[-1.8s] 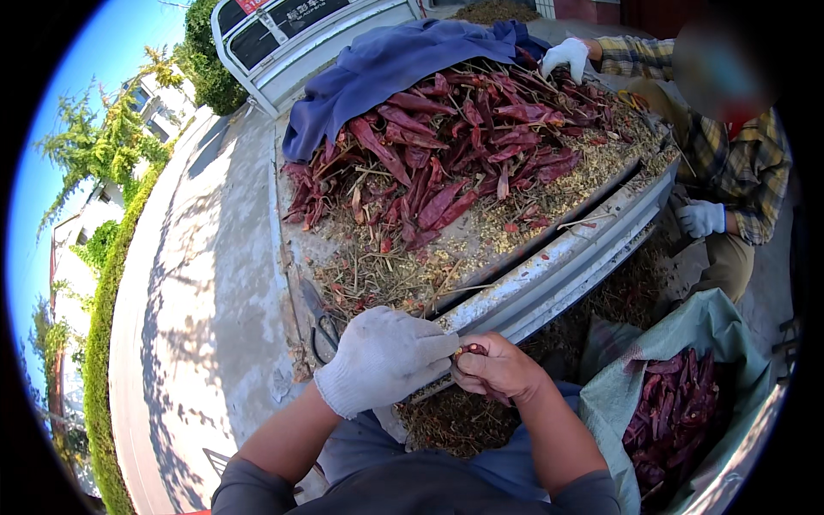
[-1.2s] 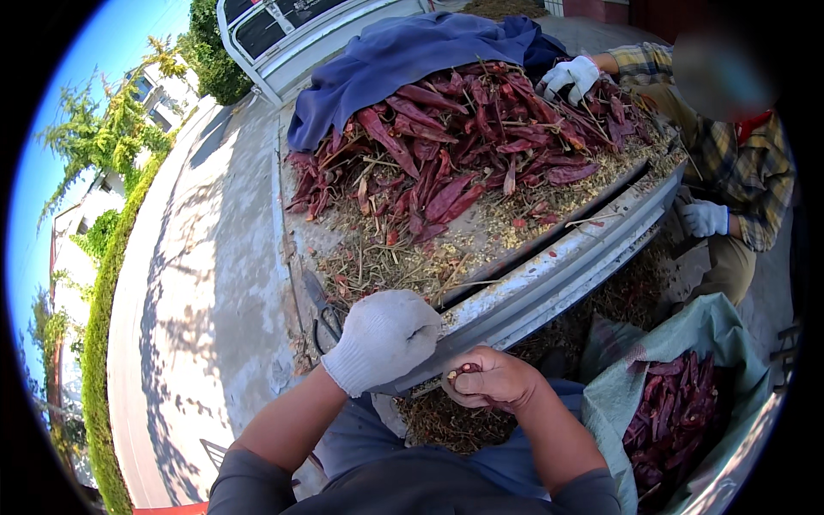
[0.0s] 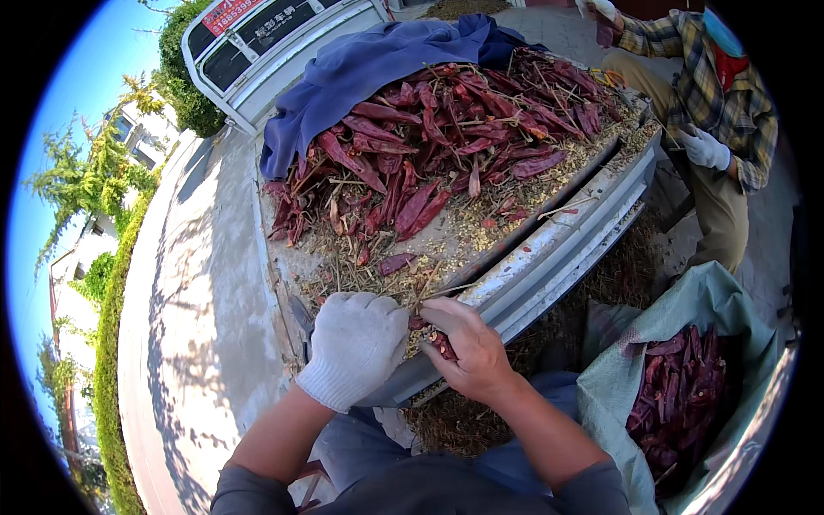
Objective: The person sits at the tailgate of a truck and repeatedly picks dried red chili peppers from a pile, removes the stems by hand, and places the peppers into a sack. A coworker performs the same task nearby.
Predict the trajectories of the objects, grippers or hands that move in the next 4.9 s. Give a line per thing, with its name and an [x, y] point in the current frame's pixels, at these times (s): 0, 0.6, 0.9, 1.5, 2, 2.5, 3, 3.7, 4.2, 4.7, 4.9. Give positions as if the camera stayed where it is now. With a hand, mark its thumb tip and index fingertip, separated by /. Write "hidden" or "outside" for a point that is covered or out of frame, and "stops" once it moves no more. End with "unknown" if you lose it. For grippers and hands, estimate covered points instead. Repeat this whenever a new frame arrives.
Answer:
bunch of dried red chilies: [443, 345] [444, 372] [473, 356] [466, 339] [432, 360] [447, 351] [472, 340] [469, 334] [457, 339] [461, 340] [456, 334]
short dark red chili: [395, 263] [395, 263] [395, 263] [395, 263] [423, 353] hidden hidden hidden hidden hidden hidden
flat bright red chili: hidden hidden hidden hidden hidden hidden hidden hidden hidden [359, 255] [356, 292]
left hand: [395, 335]/[389, 328] [411, 381]/[405, 378] [411, 394]/[420, 390] [363, 284]/[357, 284] [403, 364]/[395, 361] [410, 370]/[408, 357] [424, 413]/[423, 390] [349, 282]/[343, 281] [409, 342]/[399, 327] [339, 274]/[329, 281] [332, 304]/[320, 312]
right hand: [426, 346]/[426, 318] [425, 388]/[436, 372] [442, 380]/[441, 368] [437, 353]/[439, 341] [433, 368]/[432, 350] [423, 370]/[427, 362] [445, 352]/[448, 340] [445, 336]/[443, 329] [428, 345]/[429, 341] [432, 345]/[435, 345] [424, 347]/[428, 340]

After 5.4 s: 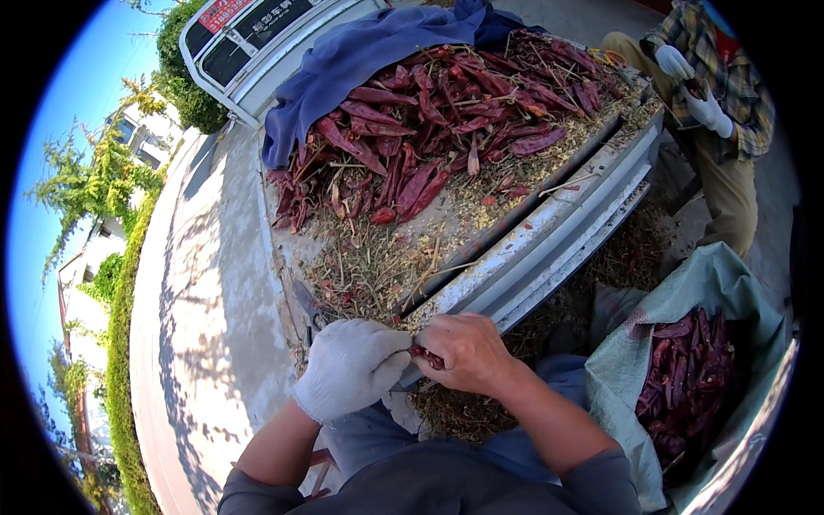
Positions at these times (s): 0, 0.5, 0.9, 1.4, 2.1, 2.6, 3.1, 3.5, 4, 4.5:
bunch of dried red chilies: [431, 358] [438, 366] [437, 357] [433, 374] [662, 347] hidden hidden hidden hidden hidden
small bright red chili: [382, 216] [382, 216] [382, 216] [382, 216] [382, 216] [383, 226] [431, 313] [439, 340] [431, 365] [432, 370]
left hand: [402, 357]/[393, 352] [408, 362]/[405, 360] [411, 363]/[401, 363] [389, 357]/[394, 367] [403, 325]/[406, 312] [376, 240]/[373, 208] [418, 342]/[412, 296] [419, 341]/[421, 333] [412, 359]/[420, 355] [408, 359]/[418, 356]
right hand: [416, 362]/[431, 351] [415, 374]/[431, 363] [423, 361]/[440, 358] [413, 374]/[434, 371] [647, 349]/[655, 350] [634, 370]/[641, 355] [425, 328]/[422, 329] [427, 357]/[437, 350] [428, 386]/[440, 378] [430, 391]/[433, 385]

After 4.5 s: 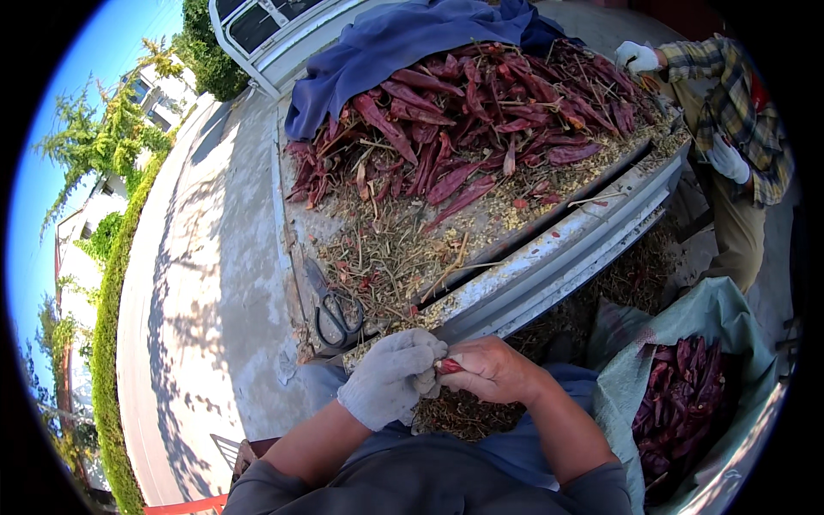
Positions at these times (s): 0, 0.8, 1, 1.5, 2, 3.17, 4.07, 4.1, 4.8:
small bright red chili: [448, 367] [492, 311] [505, 310] [499, 302] [512, 310] [631, 422] hidden hidden hidden
long slender red chili: [461, 201] [461, 201] [461, 201] [461, 201] [478, 318] [426, 410] [367, 414] [367, 414] [344, 387]
black-handled scissors: [331, 305] [331, 305] [331, 305] [331, 305] [331, 305] [331, 305] [307, 316] [305, 320] [355, 430]
left hand: [421, 354]/[431, 351] [452, 217]/[439, 210] [438, 211]/[427, 211] [419, 217]/[410, 217] [444, 330]/[439, 321] [419, 360]/[442, 346] [390, 410]/[403, 405] [389, 409]/[401, 405] [361, 378]/[371, 373]
right hand: [440, 388]/[443, 382] [479, 320]/[465, 311] [480, 317]/[478, 315] [473, 305]/[467, 307] [476, 313]/[473, 301] [579, 405]/[597, 381] [376, 318]/[389, 303] [379, 322]/[393, 306] [422, 448]/[451, 413]

